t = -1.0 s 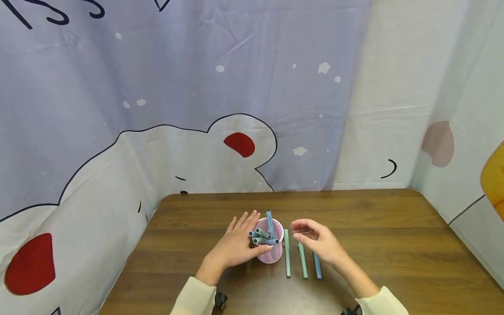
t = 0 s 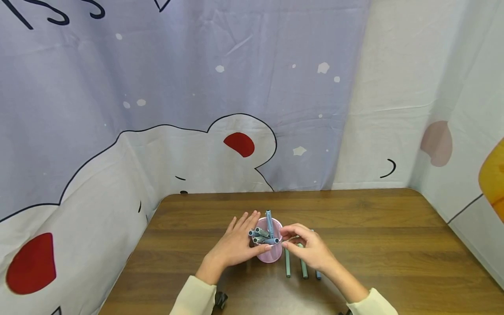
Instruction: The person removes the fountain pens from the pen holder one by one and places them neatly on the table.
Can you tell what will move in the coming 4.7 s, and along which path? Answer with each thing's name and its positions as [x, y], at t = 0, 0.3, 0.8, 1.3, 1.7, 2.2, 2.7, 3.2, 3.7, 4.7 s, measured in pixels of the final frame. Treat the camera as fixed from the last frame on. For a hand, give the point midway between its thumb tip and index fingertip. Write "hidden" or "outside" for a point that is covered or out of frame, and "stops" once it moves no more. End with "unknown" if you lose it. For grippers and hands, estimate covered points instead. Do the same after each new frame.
light blue fountain pen: [270, 241] [270, 241] [270, 240] [270, 240] [270, 239] [272, 233] [275, 231] [278, 230] [286, 222] [308, 226]
right hand: [279, 236] [276, 237] [272, 240] [271, 239] [272, 238] [275, 231] [276, 227] [278, 220] [290, 210] [308, 209]

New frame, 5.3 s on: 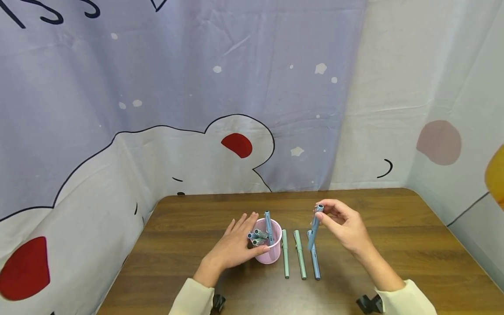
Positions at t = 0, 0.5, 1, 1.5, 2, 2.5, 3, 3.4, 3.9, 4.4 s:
light blue fountain pen: [314, 228] [320, 230] [327, 232] [332, 235] [337, 240] [340, 245] [341, 248] [340, 248] [336, 249] [334, 252]
right hand: [314, 209] [319, 210] [326, 212] [330, 215] [334, 217] [335, 219] [333, 222] [332, 222] [328, 223] [323, 227]

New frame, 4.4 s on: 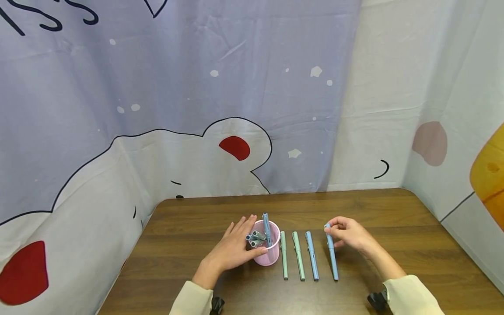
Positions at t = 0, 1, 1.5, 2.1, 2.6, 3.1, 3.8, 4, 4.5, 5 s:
right hand: [321, 227] [318, 232] [318, 234] [318, 234] [318, 234] [318, 232] [313, 223] [307, 221] [293, 218] [285, 216]

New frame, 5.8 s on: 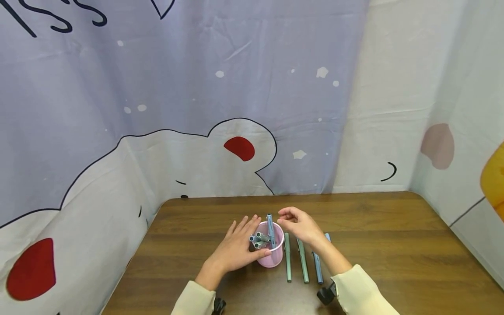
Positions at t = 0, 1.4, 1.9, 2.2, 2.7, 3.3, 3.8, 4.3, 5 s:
light blue fountain pen: [271, 231] [272, 231] [273, 230] [274, 229] [276, 226] [280, 218] [289, 215] [303, 220] [328, 234]
right hand: [275, 217] [265, 218] [267, 215] [268, 214] [271, 208] [279, 199] [288, 196] [301, 199] [323, 208]

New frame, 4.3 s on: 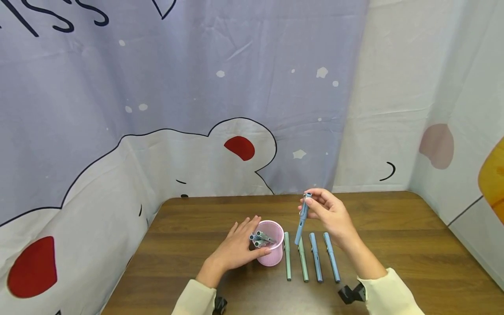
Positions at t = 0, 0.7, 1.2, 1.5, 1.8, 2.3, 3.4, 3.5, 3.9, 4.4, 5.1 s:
light blue fountain pen: [302, 219] [327, 233] [339, 241] [344, 245] [347, 249] [350, 253] [350, 256] stops
right hand: [301, 197] [323, 206] [331, 214] [335, 217] [337, 220] [338, 227] [336, 231] [336, 232] [336, 234] [336, 234] [336, 229]

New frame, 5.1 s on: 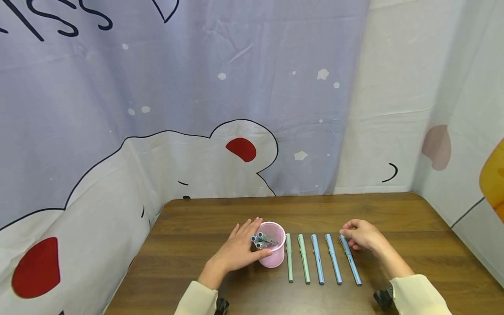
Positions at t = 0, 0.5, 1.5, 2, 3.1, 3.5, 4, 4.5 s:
right hand: [338, 230] [316, 226] [284, 224] [274, 226] [263, 230] [260, 233] stops

